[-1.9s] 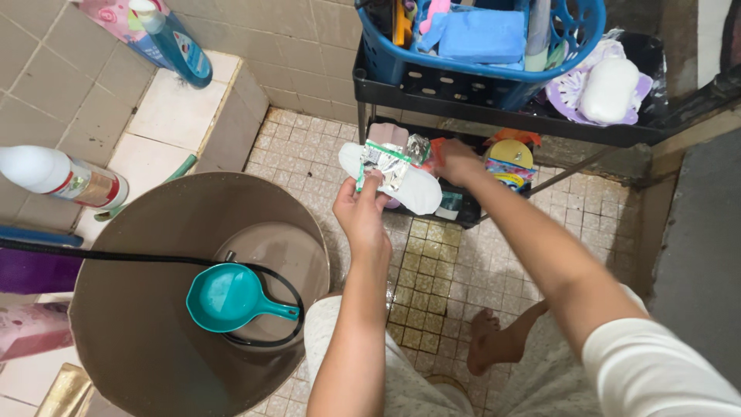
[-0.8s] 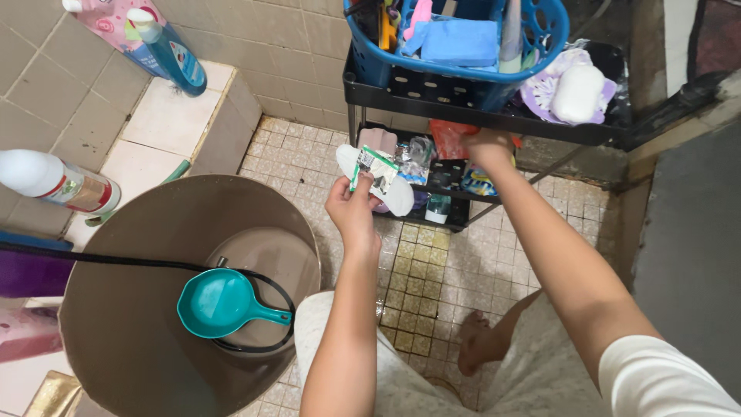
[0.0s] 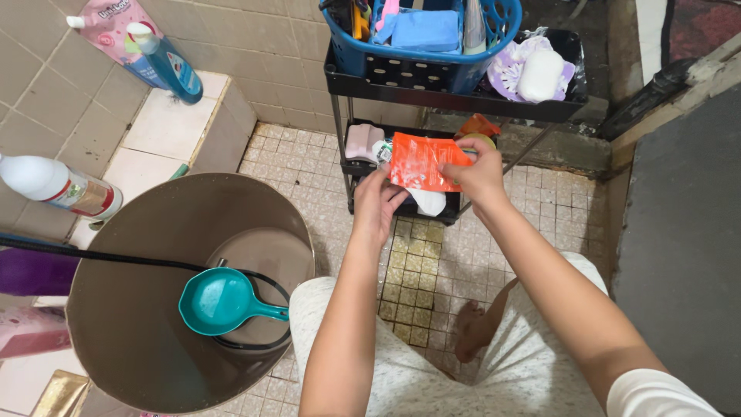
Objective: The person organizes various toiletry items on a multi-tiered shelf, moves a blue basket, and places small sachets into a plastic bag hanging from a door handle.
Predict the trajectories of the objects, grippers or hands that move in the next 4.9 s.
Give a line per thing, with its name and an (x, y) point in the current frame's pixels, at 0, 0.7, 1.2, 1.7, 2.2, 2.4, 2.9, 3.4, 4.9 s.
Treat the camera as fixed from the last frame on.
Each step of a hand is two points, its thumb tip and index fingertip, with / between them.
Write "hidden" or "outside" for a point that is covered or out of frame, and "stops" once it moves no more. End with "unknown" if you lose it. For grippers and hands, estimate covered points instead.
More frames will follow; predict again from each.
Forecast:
bunch of empty wrappers with white liner: (419, 196) (362, 208) (358, 211) (361, 207) (363, 206) (364, 206) (364, 206) (363, 206) (354, 188)
flat orange sachet: (426, 163) (361, 176) (361, 177) (362, 172) (364, 171) (365, 172) (365, 172) (363, 171) hidden
blue-edged silver foil sachet: (383, 152) (383, 152) (383, 152) (387, 147) (392, 148) (391, 146) (389, 144) (402, 129) (324, 162)
left hand: (385, 169)/(393, 166) (343, 182)/(339, 177) (346, 180)/(340, 175) (347, 174)/(344, 171) (346, 175)/(343, 172) (346, 176)/(343, 172) (346, 175)/(344, 170) (346, 176)/(343, 171) (352, 179)/(341, 169)
right hand: (441, 168)/(452, 148) (427, 162)/(425, 153) (403, 167)/(408, 142) (406, 174)/(408, 155) (407, 162)/(418, 149) (397, 173)/(423, 153) (397, 167)/(419, 157) (422, 144)/(431, 132) (418, 168)/(419, 154)

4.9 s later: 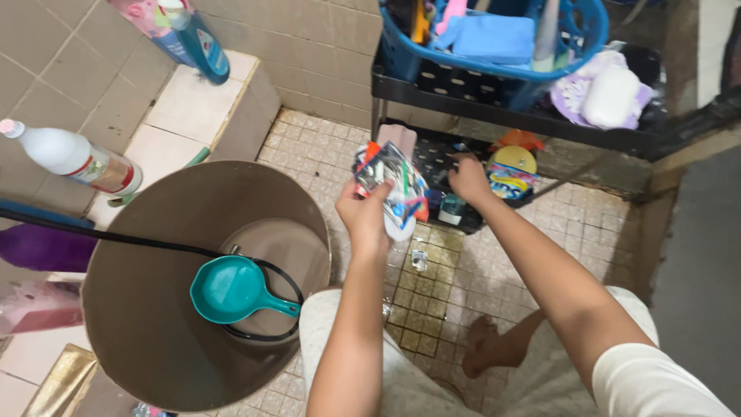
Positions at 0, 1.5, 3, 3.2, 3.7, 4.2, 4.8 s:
bunch of empty wrappers with white liner: (391, 191) (437, 211) (409, 202) (405, 201) (408, 198) (408, 201) (413, 201)
blue-edged silver foil sachet: (396, 182) (439, 207) (413, 197) (407, 197) (410, 194) (411, 198) (416, 198)
blue Surf sachet: (509, 181) (509, 181) (439, 139) (429, 139) (436, 138) stops
left hand: (390, 182)/(379, 170) (439, 203)/(433, 189) (401, 190)/(397, 180) (394, 190)/(391, 179) (397, 188)/(393, 179) (400, 190)/(396, 180) (405, 190)/(400, 179)
right hand: (452, 170)/(454, 156) (465, 230)/(458, 222) (452, 132)/(455, 124) (446, 124)/(446, 116) (450, 134)/(459, 122) (459, 161)/(457, 152) (470, 187)/(464, 183)

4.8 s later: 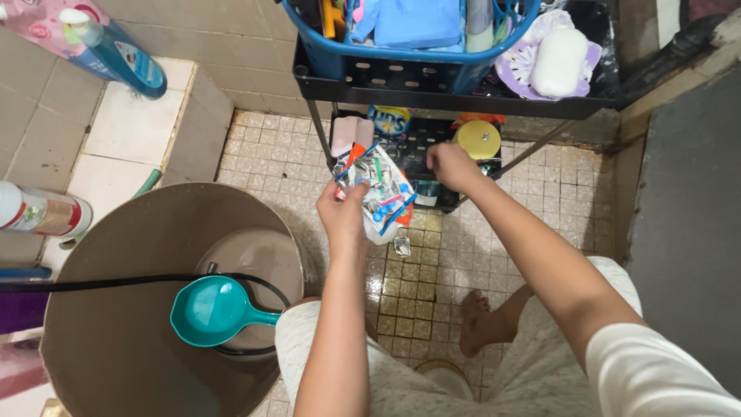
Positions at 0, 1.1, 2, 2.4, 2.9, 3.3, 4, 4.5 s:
bunch of empty wrappers with white liner: (377, 192) (400, 191) (401, 193) (407, 200) (400, 192) (400, 193) (406, 204) (417, 211)
blue-edged silver foil sachet: (380, 189) (403, 187) (404, 189) (409, 200) (404, 190) (404, 191) hidden hidden
pink-edged silver sachet: hidden hidden hidden hidden hidden hidden (436, 178) (420, 186)
left hand: (367, 183)/(361, 172) (386, 183)/(381, 173) (390, 185)/(385, 175) (396, 182)/(391, 170) (388, 182)/(383, 172) (388, 182)/(382, 172) (396, 186)/(392, 177) (413, 194)/(408, 181)
right hand: (438, 166)/(431, 163) (465, 153)/(460, 138) (426, 160)/(421, 154) (406, 174)/(403, 168) (425, 168)/(424, 155) (486, 169)/(477, 163) (444, 177)/(441, 162) (419, 198)/(413, 167)

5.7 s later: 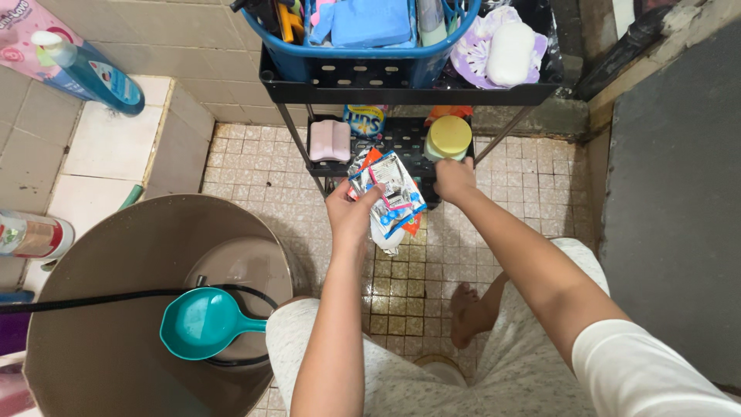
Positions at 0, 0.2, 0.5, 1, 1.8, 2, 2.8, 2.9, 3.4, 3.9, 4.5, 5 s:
bunch of empty wrappers with white liner: (388, 196) (387, 196) (387, 195) (386, 194) (384, 193) (385, 194) (389, 192) (390, 192) (378, 184) stops
jar with yellow lid: (448, 138) (448, 138) (448, 138) (448, 138) (448, 138) (448, 138) (448, 138) (448, 138) (446, 133) (418, 138) (400, 138) (400, 138)
green-edged silver sachet: hidden hidden hidden hidden hidden hidden hidden hidden hidden (457, 152) (436, 151) (430, 153)
tiny foil scrap: hidden hidden hidden hidden (428, 157) (422, 146) (393, 173) hidden hidden hidden hidden hidden
left hand: (382, 187)/(376, 177) (382, 188)/(375, 176) (380, 187)/(374, 176) (381, 186)/(374, 175) (379, 185)/(372, 175) (379, 186)/(372, 175) (380, 181)/(372, 169) (380, 181)/(372, 169) (367, 179)/(357, 168) stops
right hand: (439, 187)/(442, 177) (434, 184)/(433, 175) (427, 182)/(417, 160) (441, 181)/(427, 168) (419, 167)/(420, 162) (414, 158)/(415, 149) (398, 166)/(387, 161) (400, 159)/(392, 154) (430, 146)/(464, 121) (400, 153)/(439, 137) (430, 162)/(451, 144) (425, 156)/(456, 134)

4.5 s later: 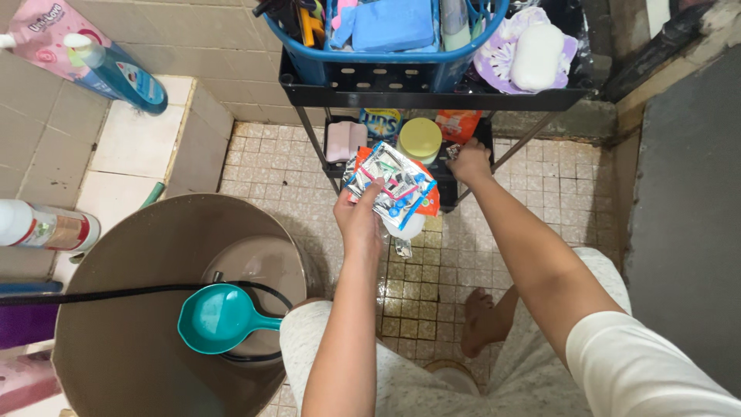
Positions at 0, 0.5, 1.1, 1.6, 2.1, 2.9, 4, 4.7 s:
bunch of empty wrappers with white liner: (393, 186) (393, 185) (393, 184) (392, 183) (392, 182) (392, 183) (421, 206) (435, 221)
long orange pouch: (457, 124) (457, 124) (457, 124) (465, 124) (466, 126) (468, 128) (474, 130) (474, 130)
green-edged silver sachet: (454, 152) (448, 153) hidden hidden hidden hidden (441, 168) (445, 216)
left hand: (379, 181)/(370, 170) (379, 180)/(372, 169) (379, 177)/(371, 166) (378, 177)/(370, 166) (378, 177)/(370, 167) (377, 178)/(370, 168) (411, 195)/(405, 182) (421, 214)/(418, 195)
right hand: (447, 163)/(469, 145) (443, 157)/(475, 135) (474, 146)/(477, 137) (476, 157)/(474, 156) (476, 158)/(473, 157) (471, 157)/(470, 153) (431, 183)/(433, 146) (445, 208)/(458, 190)

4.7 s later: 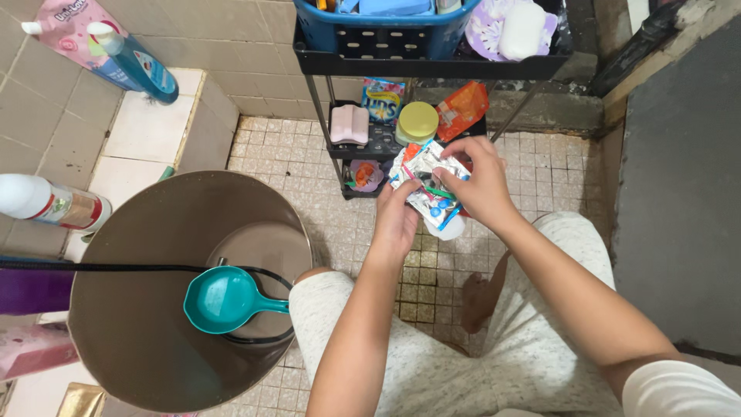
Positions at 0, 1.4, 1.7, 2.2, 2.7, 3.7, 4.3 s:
bunch of empty wrappers with white liner: (428, 188) (363, 196) (349, 217) (355, 239) (373, 247) (361, 236) (358, 229)
small silver foil piece: (402, 235) (402, 235) (402, 235) (402, 235) (408, 240) (400, 217) (362, 218)
left hand: (416, 182)/(413, 166) (351, 194)/(335, 184) (340, 213)/(325, 198) (350, 240)/(343, 231) (367, 245)/(361, 240) (355, 236)/(347, 230) (348, 226)/(347, 219)
right hand: (437, 173)/(449, 155) (481, 180)/(487, 162) (456, 201)/(452, 195) (422, 230)/(413, 223) (408, 245)/(410, 232) (394, 227)/(398, 212) (356, 225)/(355, 212)

